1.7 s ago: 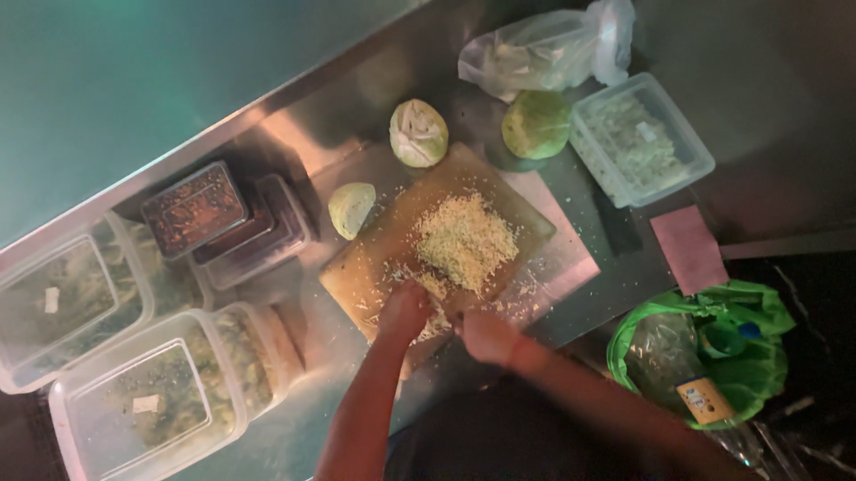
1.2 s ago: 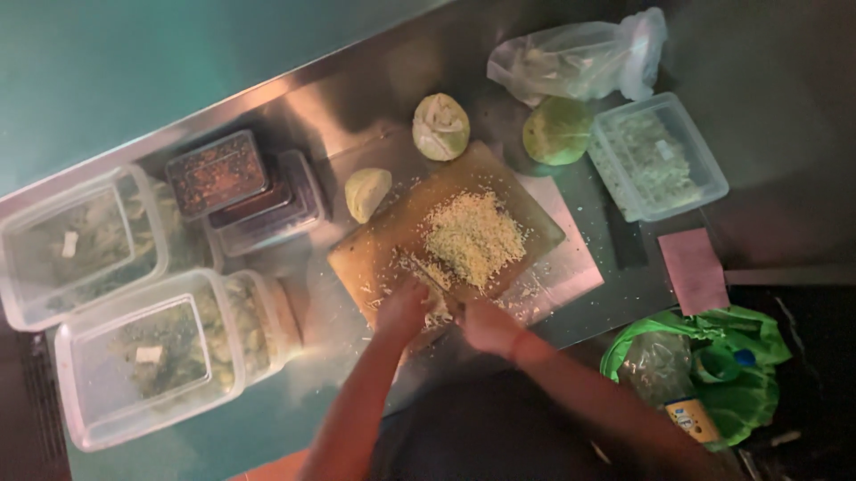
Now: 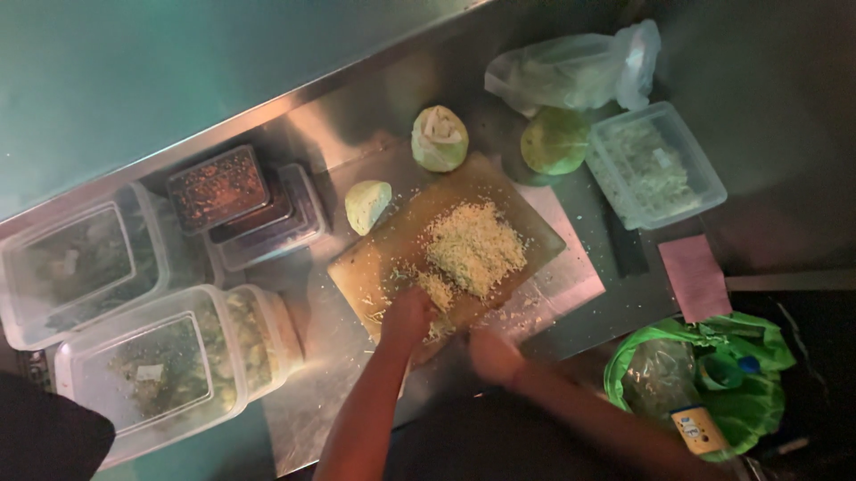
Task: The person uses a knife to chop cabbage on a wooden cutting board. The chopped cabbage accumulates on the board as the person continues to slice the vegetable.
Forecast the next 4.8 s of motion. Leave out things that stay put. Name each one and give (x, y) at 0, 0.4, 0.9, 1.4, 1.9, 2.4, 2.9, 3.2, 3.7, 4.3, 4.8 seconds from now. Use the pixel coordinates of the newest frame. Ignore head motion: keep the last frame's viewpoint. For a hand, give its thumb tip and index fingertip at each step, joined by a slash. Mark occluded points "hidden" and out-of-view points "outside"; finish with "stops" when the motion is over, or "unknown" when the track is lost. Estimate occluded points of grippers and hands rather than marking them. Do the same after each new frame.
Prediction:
kitchen knife: (447, 322) (444, 317) (434, 298) (449, 324) (443, 312) (445, 317) (445, 294) (444, 287) (442, 307) (444, 316) (445, 320)
left hand: (431, 311)/(425, 306) (430, 310)/(426, 306) (434, 317)/(425, 304) (444, 320)/(436, 313) (445, 322)/(436, 315) (448, 324)/(438, 311) (451, 321)/(414, 287) (436, 328)/(418, 293) (433, 322)/(424, 303) (429, 313)/(423, 301) (432, 314)/(423, 304)

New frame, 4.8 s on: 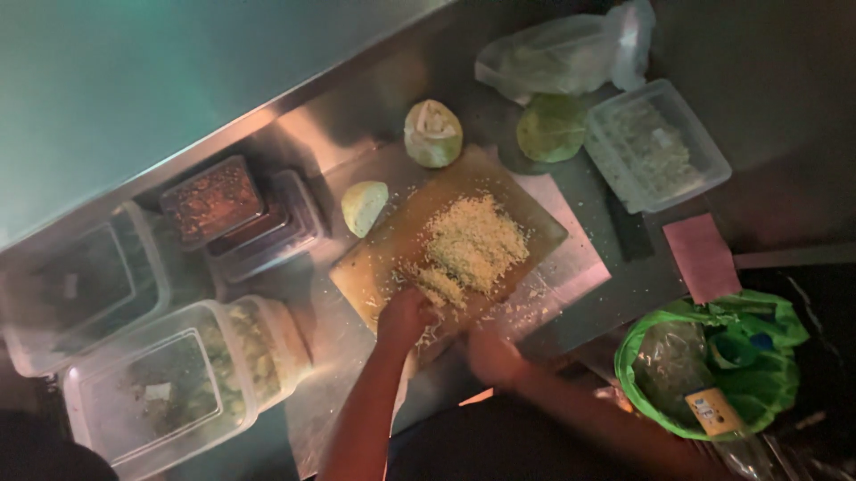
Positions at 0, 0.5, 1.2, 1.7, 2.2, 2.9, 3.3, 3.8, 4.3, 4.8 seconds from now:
kitchen knife: (445, 321) (439, 306) (434, 316) (434, 313) (439, 323) (438, 333) (436, 330) (437, 332) (435, 299) (427, 308)
left hand: (431, 316)/(421, 307) (427, 318)/(420, 298) (423, 314)/(419, 311) (422, 312)/(420, 308) (424, 312)/(419, 309) (422, 320)/(420, 315) (424, 323)/(420, 318) (426, 321)/(420, 314) (444, 322)/(412, 307) (433, 336)/(415, 315)
right hand: (461, 337)/(465, 336) (468, 341)/(466, 332) (457, 345)/(460, 341) (451, 341)/(462, 340) (453, 347)/(461, 344) (453, 346)/(458, 346) (450, 349)/(453, 347) (450, 346)/(450, 346) (461, 339)/(462, 327) (453, 341)/(460, 335)

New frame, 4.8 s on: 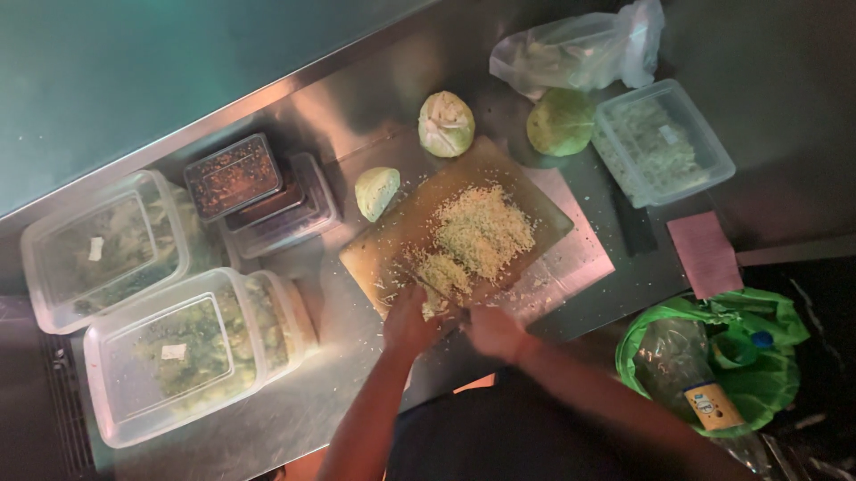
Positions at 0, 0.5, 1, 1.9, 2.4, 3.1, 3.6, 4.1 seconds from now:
kitchen knife: (435, 291) (444, 306) (444, 316) (441, 304) (474, 267) (435, 309) (441, 320) (446, 323)
left hand: (440, 319)/(423, 298) (433, 313)/(430, 307) (434, 307)/(430, 304) (436, 307)/(431, 307) (421, 273)/(441, 250) (424, 312)/(420, 306) stops
right hand: (459, 325)/(466, 319) (468, 335)/(473, 333) (459, 334)/(461, 335) (456, 334)/(466, 331) (494, 316)/(512, 313) (456, 329)/(465, 331) stops

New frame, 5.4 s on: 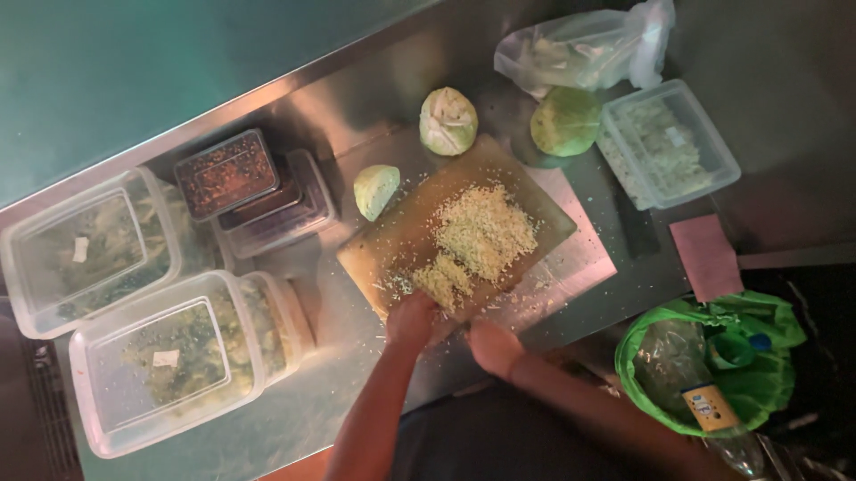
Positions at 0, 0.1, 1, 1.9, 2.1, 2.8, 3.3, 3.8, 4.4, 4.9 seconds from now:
kitchen knife: (448, 315) (444, 302) (439, 300) (447, 305) (448, 312) (445, 294) (450, 303) (449, 311) (460, 286) (442, 299)
left hand: (433, 310)/(435, 306) (434, 310)/(432, 307) (437, 313)/(434, 309) (439, 309)/(437, 309) (440, 310)/(439, 309) (442, 317)/(435, 305) (440, 309)/(437, 309) (440, 310)/(438, 308) (410, 297)/(408, 287) (442, 324)/(423, 297)
right hand: (466, 332)/(471, 330) (466, 336)/(473, 336) (464, 334)/(467, 329) (470, 335)/(479, 334) (469, 332)/(478, 332) (481, 324)/(486, 322) (475, 332)/(481, 331) (468, 335)/(479, 332) (486, 321)/(499, 317) (475, 335)/(486, 327)

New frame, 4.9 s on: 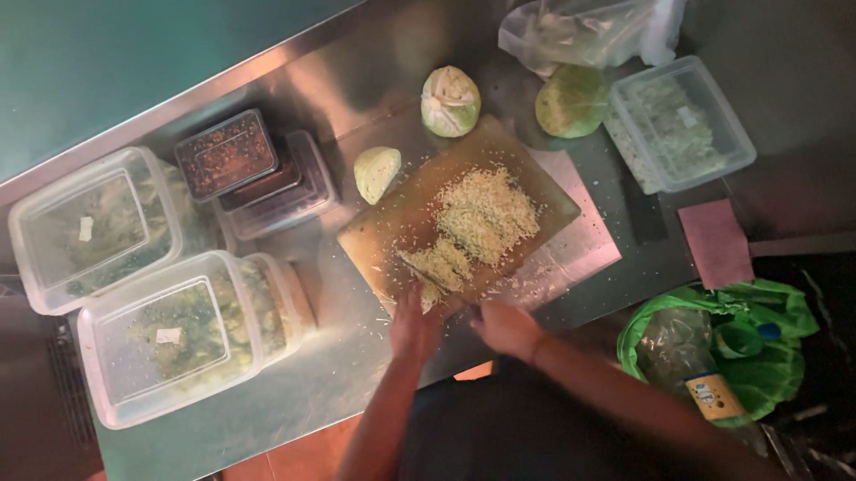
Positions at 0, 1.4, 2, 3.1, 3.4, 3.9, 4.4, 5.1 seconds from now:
kitchen knife: (439, 287) (435, 288) (445, 304) (444, 290) (448, 296) (447, 303) (440, 286) (451, 271)
left hand: (438, 312)/(420, 285) (435, 301)/(432, 298) (430, 304)/(432, 302) (436, 300)/(436, 298) (435, 300)/(434, 299) (436, 297)/(433, 298) (432, 310)/(424, 303) (419, 303)/(395, 291)
right hand: (471, 323)/(483, 316) (466, 322)/(475, 313) (473, 327)/(483, 328) (479, 318)/(485, 317) (479, 323)/(489, 323) (475, 324)/(483, 325) (475, 317)/(487, 315) (482, 308)/(496, 300)

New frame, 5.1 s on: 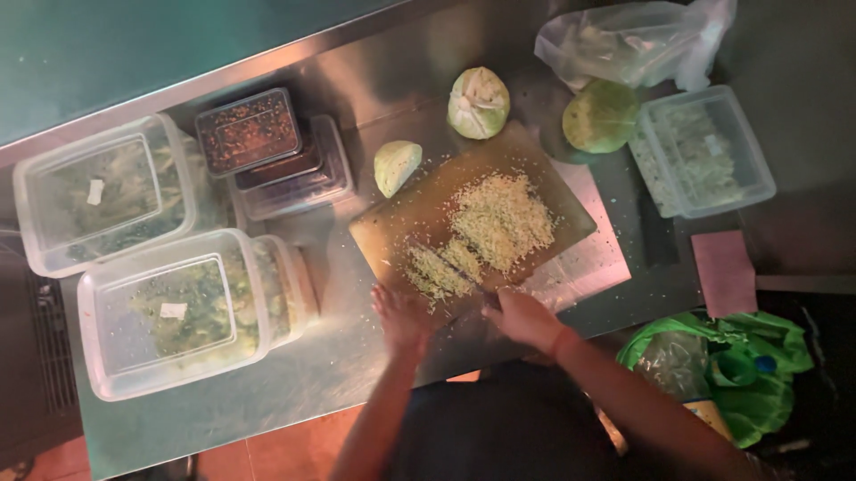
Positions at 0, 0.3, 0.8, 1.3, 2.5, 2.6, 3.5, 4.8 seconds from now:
kitchen knife: (457, 271) (470, 269) (459, 299) (446, 307) (445, 296) (439, 283) (464, 285) (456, 289)
bunch of shredded cabbage: (433, 277) (435, 274) (438, 272) (442, 271) (452, 267) (453, 266) (447, 274) (449, 267)
left hand: (422, 300)/(398, 286) (462, 299)/(424, 274) (442, 296)/(437, 288) (436, 299)/(437, 296) (442, 309)/(434, 291) (440, 302)/(439, 294) (451, 298)/(427, 259) (445, 284)/(444, 277)
right hand: (485, 311)/(499, 304) (495, 315)/(518, 311) (481, 319)/(496, 317) (473, 331)/(486, 330) (469, 326)/(480, 327) (470, 323)/(481, 324) (480, 319)/(486, 323) (471, 315)/(477, 311)

